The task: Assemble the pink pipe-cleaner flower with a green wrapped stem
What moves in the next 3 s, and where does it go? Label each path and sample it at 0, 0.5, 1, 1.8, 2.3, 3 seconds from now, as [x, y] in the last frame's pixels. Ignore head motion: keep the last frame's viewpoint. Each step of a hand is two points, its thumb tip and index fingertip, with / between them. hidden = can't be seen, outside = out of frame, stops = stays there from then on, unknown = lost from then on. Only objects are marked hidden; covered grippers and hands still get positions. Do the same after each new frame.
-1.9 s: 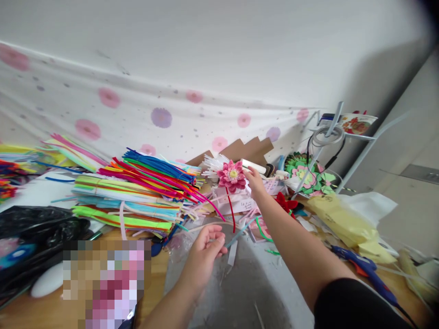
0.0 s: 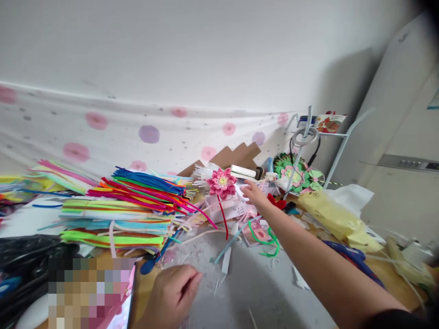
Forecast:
pink pipe-cleaner flower: [222, 183] [222, 182] [223, 183] [223, 183] [222, 183] [234, 169]
left hand: [197, 273]/[194, 288] [192, 269]/[186, 286] [189, 266]/[183, 282] [203, 279]/[205, 285] [196, 268]/[195, 277] [183, 253]/[182, 237]
right hand: [241, 188]/[242, 184] [234, 188]/[222, 186] [236, 183]/[233, 180] [269, 260]/[262, 263] [231, 176]/[232, 176] [245, 152]/[241, 154]

